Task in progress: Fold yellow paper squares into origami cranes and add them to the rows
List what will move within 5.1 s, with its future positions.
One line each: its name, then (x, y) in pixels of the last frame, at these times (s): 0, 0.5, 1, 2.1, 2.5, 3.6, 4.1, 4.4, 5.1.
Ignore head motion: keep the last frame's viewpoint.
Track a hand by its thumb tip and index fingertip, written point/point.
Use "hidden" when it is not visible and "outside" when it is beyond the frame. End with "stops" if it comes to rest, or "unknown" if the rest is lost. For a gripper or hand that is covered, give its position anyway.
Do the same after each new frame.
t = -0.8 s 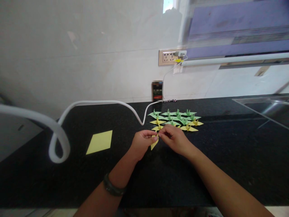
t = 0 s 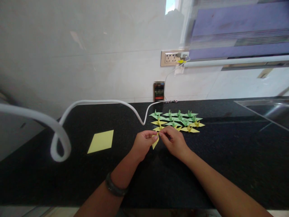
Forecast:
yellow origami crane: (156, 140) (154, 139) (154, 139) (157, 139) (156, 132) (159, 138) (161, 141) (162, 144) (158, 132)
left hand: (160, 137)/(159, 134) (157, 134)/(156, 133) (157, 134)/(155, 134) (158, 134)/(154, 126) (157, 134)/(158, 135) (158, 135)/(155, 139) (159, 136)/(157, 145) (161, 138)/(158, 144) (156, 134)/(158, 140)
right hand: (162, 134)/(160, 136) (161, 136)/(160, 138) (160, 138)/(159, 140) (161, 134)/(161, 137) (167, 126)/(163, 131) (160, 135)/(163, 141) (162, 136)/(161, 141) (163, 142)/(164, 148) (161, 133)/(160, 139)

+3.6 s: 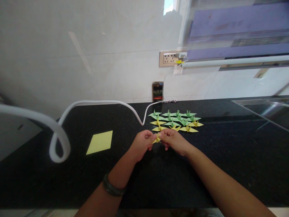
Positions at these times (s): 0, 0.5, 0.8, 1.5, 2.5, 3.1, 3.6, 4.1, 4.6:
yellow origami crane: (158, 138) (160, 140) (161, 144) (157, 132) (158, 134) (158, 130) stops
left hand: (157, 135)/(154, 139) (158, 136)/(157, 145) (160, 138)/(157, 144) (155, 134)/(157, 140) (155, 137)/(156, 146) (149, 131)/(152, 136) (141, 125)/(149, 135) (146, 128)/(146, 136) (148, 128)/(149, 136)
right hand: (159, 135)/(162, 141) (161, 136)/(160, 141) (162, 142)/(163, 148) (160, 133)/(159, 139) (162, 135)/(172, 148) (163, 132)/(166, 137) (163, 130)/(163, 136) (165, 128)/(164, 136) (166, 126)/(166, 134)

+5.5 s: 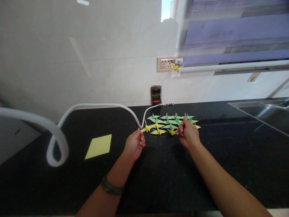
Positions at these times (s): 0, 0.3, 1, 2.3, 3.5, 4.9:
yellow origami crane: (147, 128) (155, 140) (155, 145) (196, 131) (198, 132) (198, 132)
yellow paper square: (99, 146) (99, 146) (99, 146) (99, 146) (93, 148) (161, 136)
left hand: (141, 129)/(143, 134) (148, 134)/(146, 140) (148, 134)/(147, 141) (142, 129)/(143, 134) (122, 135)/(115, 128) (151, 130)/(154, 126)
right hand: (186, 117)/(183, 124) (175, 122)/(173, 124) (161, 142)/(160, 142) (200, 130)/(203, 132) (155, 142)/(158, 145) (164, 131)/(165, 124)

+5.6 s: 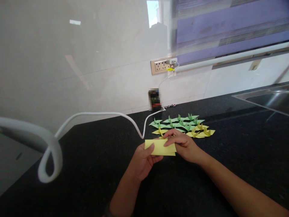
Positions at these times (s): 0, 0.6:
left hand: (152, 142)/(159, 139) (157, 144)/(151, 135)
right hand: (170, 144)/(165, 146) (167, 143)/(172, 149)

